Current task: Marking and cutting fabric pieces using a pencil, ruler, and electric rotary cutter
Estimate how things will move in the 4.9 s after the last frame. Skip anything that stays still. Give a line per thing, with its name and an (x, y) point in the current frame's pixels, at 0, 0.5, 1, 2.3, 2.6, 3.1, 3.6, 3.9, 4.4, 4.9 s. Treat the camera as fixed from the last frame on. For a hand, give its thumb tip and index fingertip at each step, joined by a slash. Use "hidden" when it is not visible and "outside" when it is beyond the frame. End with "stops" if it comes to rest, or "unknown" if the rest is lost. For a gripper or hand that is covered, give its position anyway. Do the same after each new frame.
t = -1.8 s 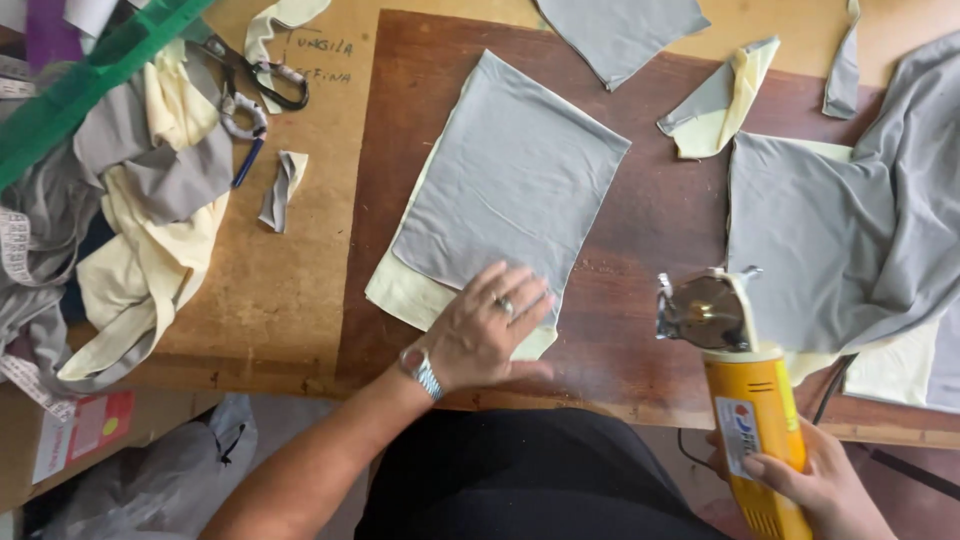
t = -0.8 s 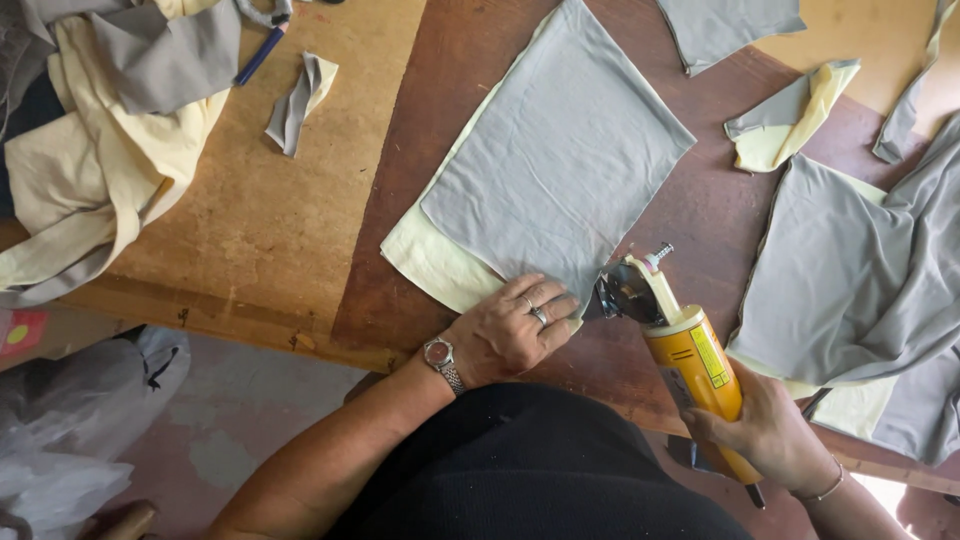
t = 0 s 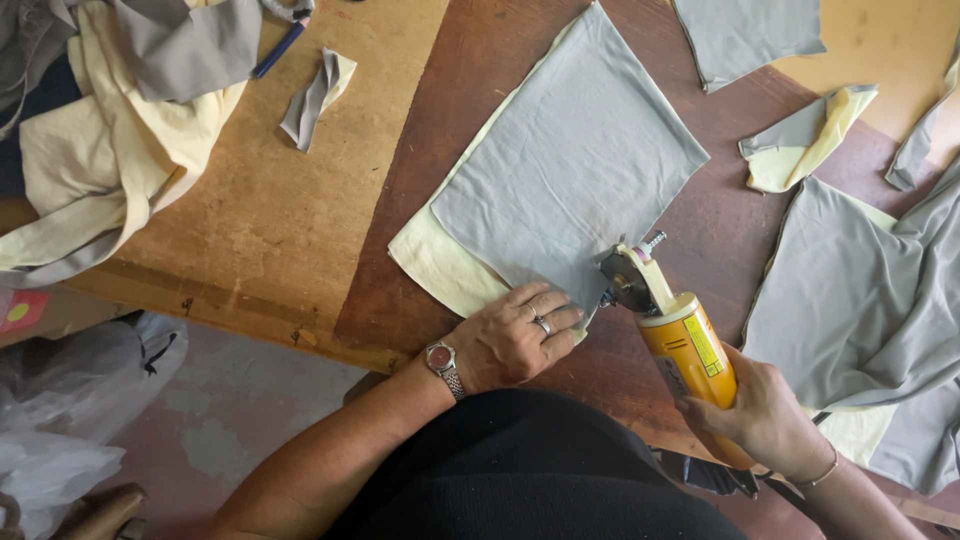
yellow electric rotary cutter: (684, 345) (680, 326) (683, 308) (641, 270) (622, 260) (543, 210) (722, 255) (874, 351) (739, 417) (615, 440)
gray and cream layered fabric panel: (562, 168) (559, 167) (553, 165) (525, 165) (525, 165) (550, 135) (546, 157) (608, 157) (657, 191) (639, 187)
left hand: (572, 329)/(579, 331) (565, 329)/(578, 331) (565, 329)/(576, 330) (537, 341)/(538, 344) (540, 343)/(540, 341) (540, 362)/(545, 350) (530, 277)/(529, 251) (651, 249)/(662, 176) (551, 293)/(570, 264) (536, 242)/(544, 259)
right hand: (683, 398)/(696, 379) (682, 382)/(700, 362) (692, 371)/(722, 347) (661, 333)/(679, 295) (640, 322)/(661, 287) (559, 269)/(581, 243) (737, 328)/(690, 286) (845, 410)/(796, 365) (739, 481)/(710, 455) (588, 489)/(603, 475)

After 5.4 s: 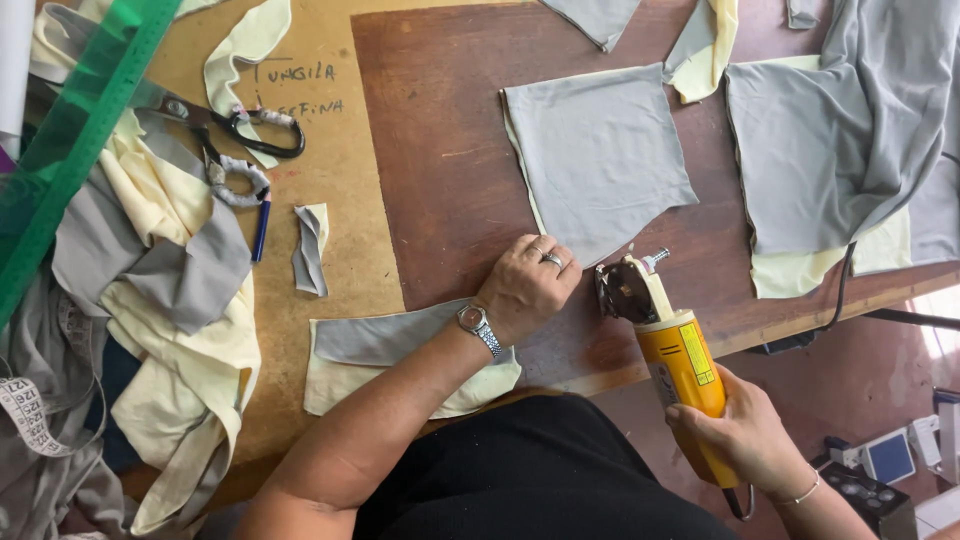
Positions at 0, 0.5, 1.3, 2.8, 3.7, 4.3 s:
yellow electric rotary cutter: (677, 360) (681, 339) (678, 325) (640, 239) (603, 189) (587, 146)
gray and cream layered fabric panel: (597, 162) (598, 155) (596, 155) (602, 138) (622, 133) outside
left hand: (560, 252)/(566, 268) (553, 252)/(564, 262) (552, 254)/(560, 270) (556, 253)/(560, 273) (563, 257)/(565, 278) (567, 271)/(567, 287)
right hand: (669, 410)/(677, 397) (675, 388)/(680, 370) (676, 375)/(685, 361) (645, 294)/(657, 274) (607, 241)/(622, 237) (582, 195)/(593, 192)

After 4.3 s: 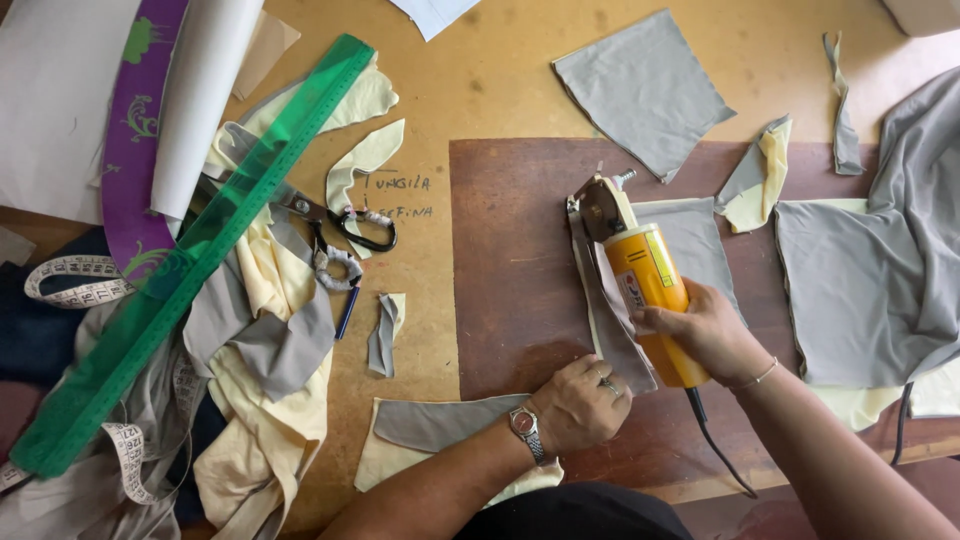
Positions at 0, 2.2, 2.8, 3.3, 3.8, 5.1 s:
yellow electric rotary cutter: (643, 274) (832, 66) (814, 82) stops
wide gray and cream offcut: (435, 435) hidden hidden (488, 432) (486, 494) hidden
narrow gray and cream offcut: (603, 307) (540, 336) (540, 336) (540, 336) (540, 336) hidden
thin gray fabric scrap: (842, 117) hidden (824, 135) (856, 118) hidden hidden
triangular gray and cream scrap: (754, 177) (754, 177) (754, 177) (754, 177) (662, 323) hidden
long gray fabric strip: (278, 342) (278, 342) (278, 342) (278, 342) (278, 342) (281, 319)
right hand: (636, 316)/(645, 312) (803, 120)/(854, 87) (860, 62)/(870, 63) (823, 156)/(834, 146) (686, 331)/(684, 305) unknown

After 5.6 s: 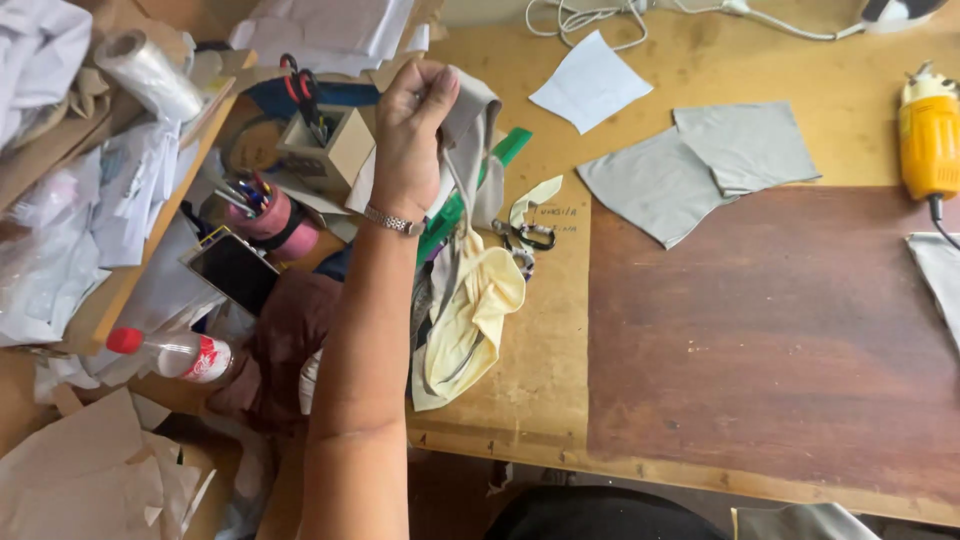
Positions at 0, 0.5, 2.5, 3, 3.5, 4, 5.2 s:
long gray fabric strip: (470, 143) outside hidden hidden hidden outside hidden
long cream fabric remnant: (473, 307) (473, 307) (506, 325) (599, 333) (730, 344) (930, 361) outside
left hand: (455, 77)/(452, 92) outside (870, 476)/(863, 454) (544, 386)/(536, 369) (698, 425)/(694, 396) (702, 390)/(700, 376) (943, 511)/(959, 485)

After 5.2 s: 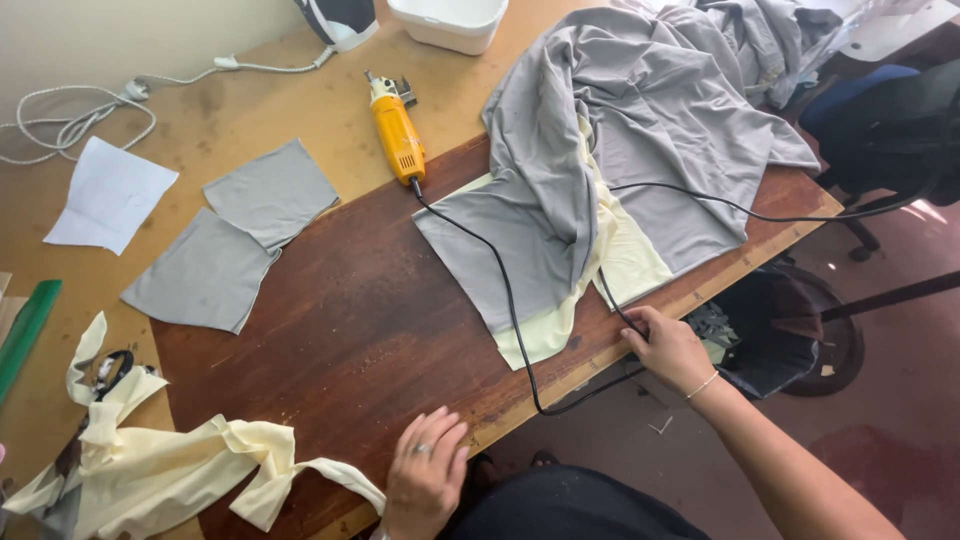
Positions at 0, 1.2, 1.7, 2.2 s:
large gray fabric: (600, 158) (606, 130) (617, 111) (620, 96)
cream fabric sheet: (607, 262) (605, 281) (753, 60) (766, 177)
left hand: (466, 447)/(463, 423) (577, 317)/(539, 300) (452, 167)/(456, 166) (433, 111)/(433, 116)
right hand: (628, 331)/(632, 315) (583, 227)/(598, 223) outside (819, 95)/(789, 92)

